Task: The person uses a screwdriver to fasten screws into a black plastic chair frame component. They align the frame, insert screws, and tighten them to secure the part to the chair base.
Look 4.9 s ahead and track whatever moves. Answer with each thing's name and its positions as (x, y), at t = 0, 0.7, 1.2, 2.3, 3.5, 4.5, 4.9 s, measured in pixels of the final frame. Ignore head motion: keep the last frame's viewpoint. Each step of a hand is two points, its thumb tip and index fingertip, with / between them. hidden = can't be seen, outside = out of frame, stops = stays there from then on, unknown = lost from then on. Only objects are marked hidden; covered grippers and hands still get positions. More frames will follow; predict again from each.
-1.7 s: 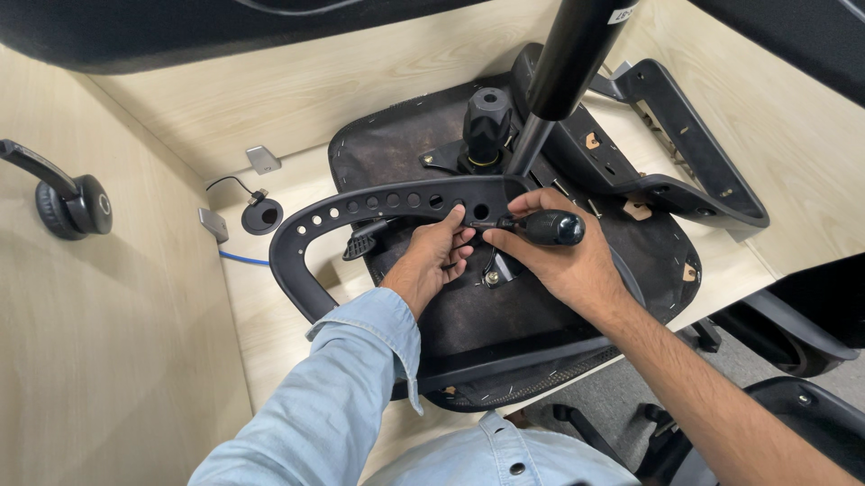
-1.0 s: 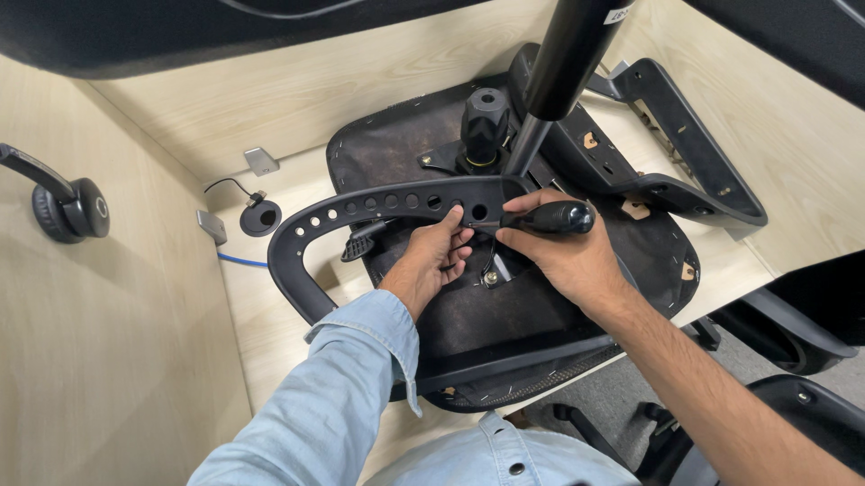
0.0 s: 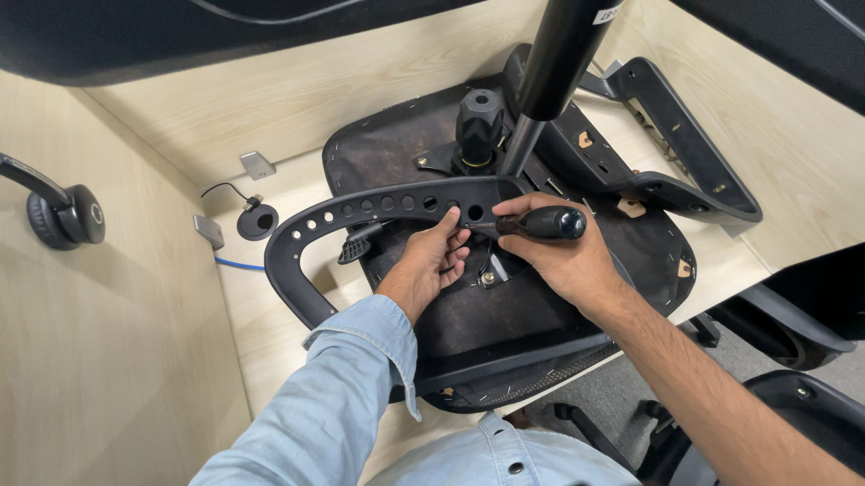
black-handled screwdriver: (539, 224) (548, 232) (572, 232) (560, 190) (604, 210) (441, 227) (439, 228)
black plastic armrest frame with holes: (443, 197) (444, 200) (448, 198) (441, 198) (453, 203) (409, 201) (407, 201)
left hand: (456, 210)/(467, 233) (470, 223)/(470, 236) (467, 269)/(464, 263) (444, 230)/(451, 235) (333, 204)/(317, 210) (364, 208)/(370, 225) (374, 207)/(384, 227)
right hand: (497, 241)/(496, 217) (504, 248)/(503, 223) (524, 250)/(523, 226) (508, 201)/(511, 195) (578, 229)/(600, 252) (407, 245)/(410, 218) (407, 242)/(409, 218)

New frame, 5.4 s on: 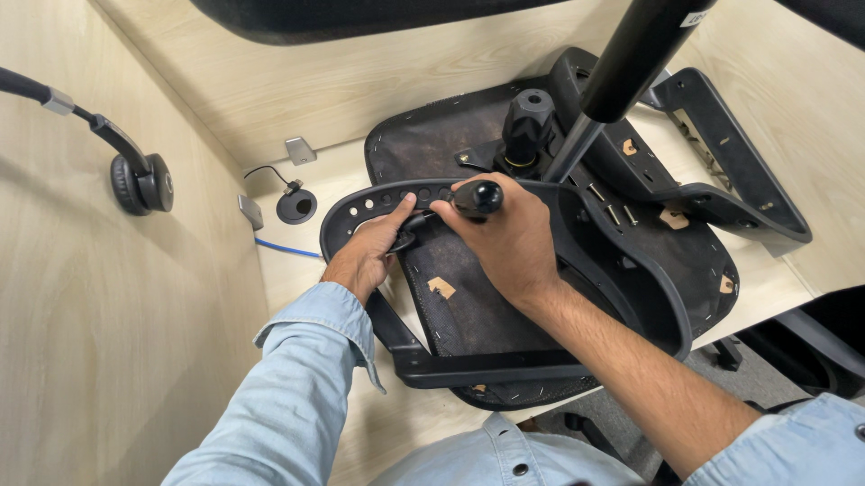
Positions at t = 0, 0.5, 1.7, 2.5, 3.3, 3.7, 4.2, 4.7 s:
black-handled screwdriver: (472, 200) (435, 188) (453, 184) (459, 191) (456, 197) (460, 205) (465, 195) (456, 212)
black plastic armrest frame with holes: (439, 190) (404, 192) (419, 191) (424, 190) (423, 191) (427, 190) (430, 187) (421, 189)
right hand: (438, 211)/(460, 201) (411, 201)/(431, 207) (427, 206)/(451, 203) (435, 205)/(455, 218) (426, 208)/(460, 217) (431, 219)/(441, 201) (430, 210)/(459, 213) (430, 222)/(429, 206)

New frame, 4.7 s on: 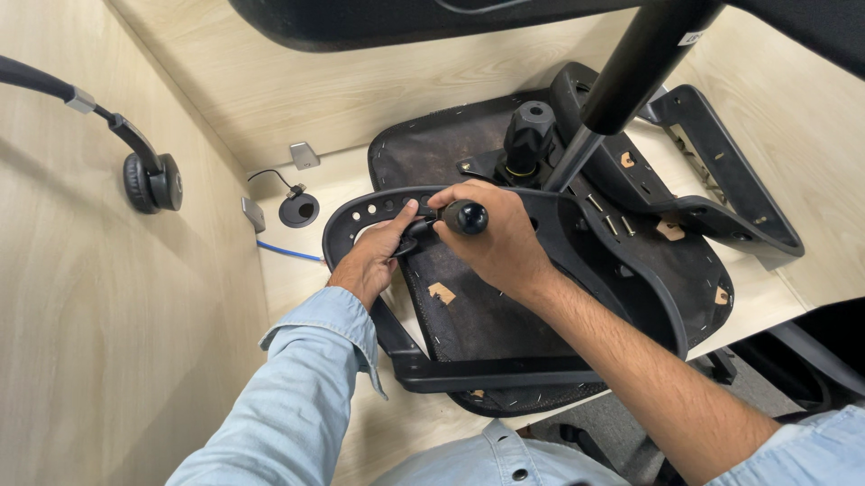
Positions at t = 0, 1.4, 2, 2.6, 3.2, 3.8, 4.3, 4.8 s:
black-handled screwdriver: (461, 216) (468, 215) (473, 210) (471, 212) (477, 205) (474, 199) (470, 207) (470, 210)
right hand: (435, 225)/(435, 210) (440, 225)/(439, 205) (443, 225)/(448, 201) (445, 228)/(444, 207) (444, 220)/(454, 205) (443, 215)/(469, 220) (435, 220)/(466, 218) (442, 222)/(450, 204)

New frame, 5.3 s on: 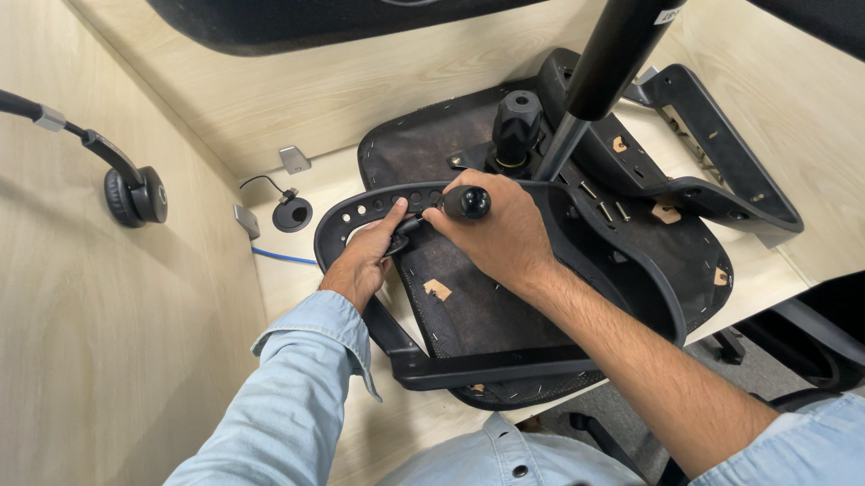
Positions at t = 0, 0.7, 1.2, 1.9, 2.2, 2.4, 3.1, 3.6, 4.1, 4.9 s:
black-handled screwdriver: (465, 204) (464, 201) (461, 213) (468, 209) (476, 199) (469, 206) (480, 193) (485, 190) (491, 188) (586, 206)
black plastic armrest frame with holes: (431, 190) (432, 192) (422, 192) (422, 194) (430, 192) (429, 191) (429, 191) (429, 191) (437, 191) (486, 193)
left hand: (401, 199)/(412, 217) (400, 200)/(411, 218) (401, 200)/(413, 219) (409, 214)/(411, 224) (410, 224)/(400, 213) (427, 226)/(412, 206) (428, 215)/(416, 215) (426, 216)/(415, 209) (426, 216)/(419, 213) (501, 278)/(492, 272)
right hand: (430, 217)/(452, 211) (429, 215)/(455, 212) (424, 230)/(434, 206) (430, 226)/(435, 202) (442, 215)/(456, 198) (443, 217)/(435, 199) (441, 216)/(460, 204) (448, 215)/(463, 202) (451, 209)/(460, 189) (539, 223)/(546, 202)

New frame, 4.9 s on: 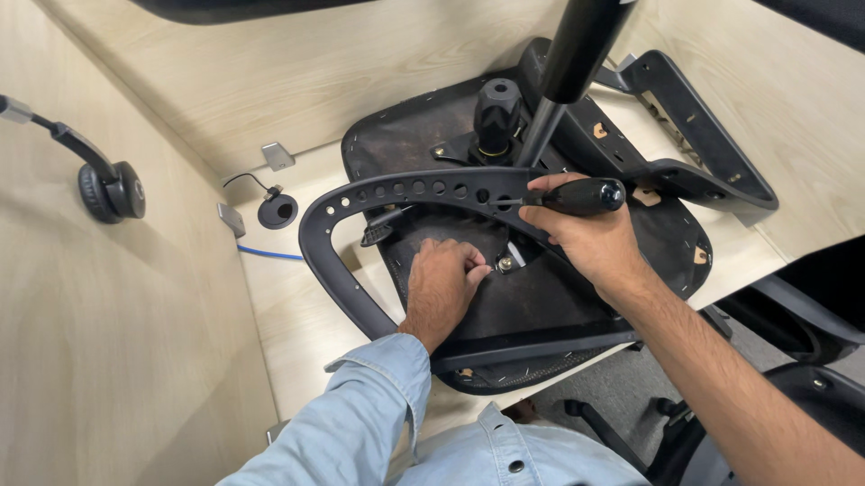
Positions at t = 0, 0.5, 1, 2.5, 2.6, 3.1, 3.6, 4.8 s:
black-handled screwdriver: (570, 197) (622, 196) (605, 197) (392, 206) (392, 204) (368, 220) (335, 217) (339, 223)
black plastic armrest frame with holes: (470, 185) (485, 191) (472, 196) (485, 196) stops
left hand: (488, 271)/(480, 265) (462, 253)/(453, 257) (308, 231)/(331, 248) (354, 222)/(359, 225) (355, 221)/(359, 224) (355, 218)/(360, 221) stops
right hand: (524, 215)/(531, 194) (570, 204)/(571, 199) (598, 193)/(587, 225) (371, 222)/(366, 205) (372, 221)/(367, 205) (347, 229)/(346, 207) (339, 227)/(334, 210) (346, 231)/(335, 220)

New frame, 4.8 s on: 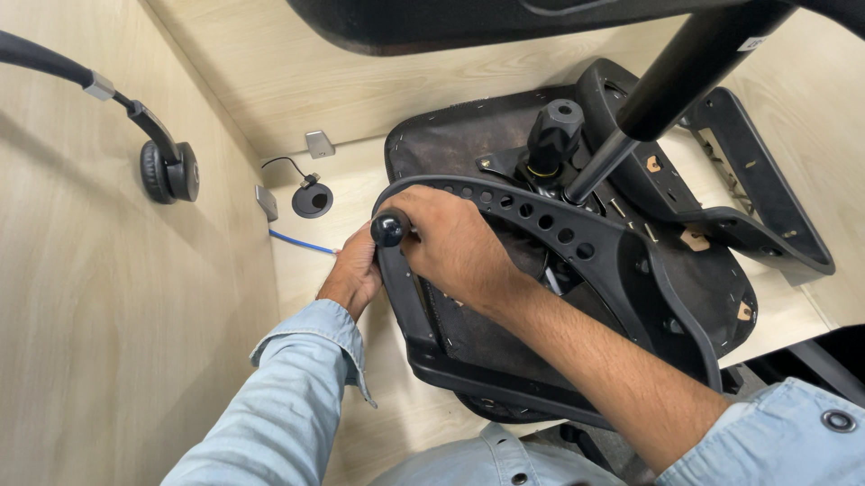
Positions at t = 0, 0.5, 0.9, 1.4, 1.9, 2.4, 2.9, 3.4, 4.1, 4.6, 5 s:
black-handled screwdriver: (391, 228) (389, 216) (391, 205) (381, 207) (390, 213) (397, 220) (413, 216) (407, 217) (410, 213) (407, 223) (412, 222)
right hand: (397, 237)/(387, 224) (392, 230)/(386, 207) (393, 219)/(395, 207) (387, 223)/(384, 209) (394, 227)/(393, 209) (383, 224)/(393, 221) (396, 223)/(402, 214) (393, 226)/(413, 210) (395, 222)/(401, 209) (396, 225)/(394, 220) (393, 226)/(408, 208)

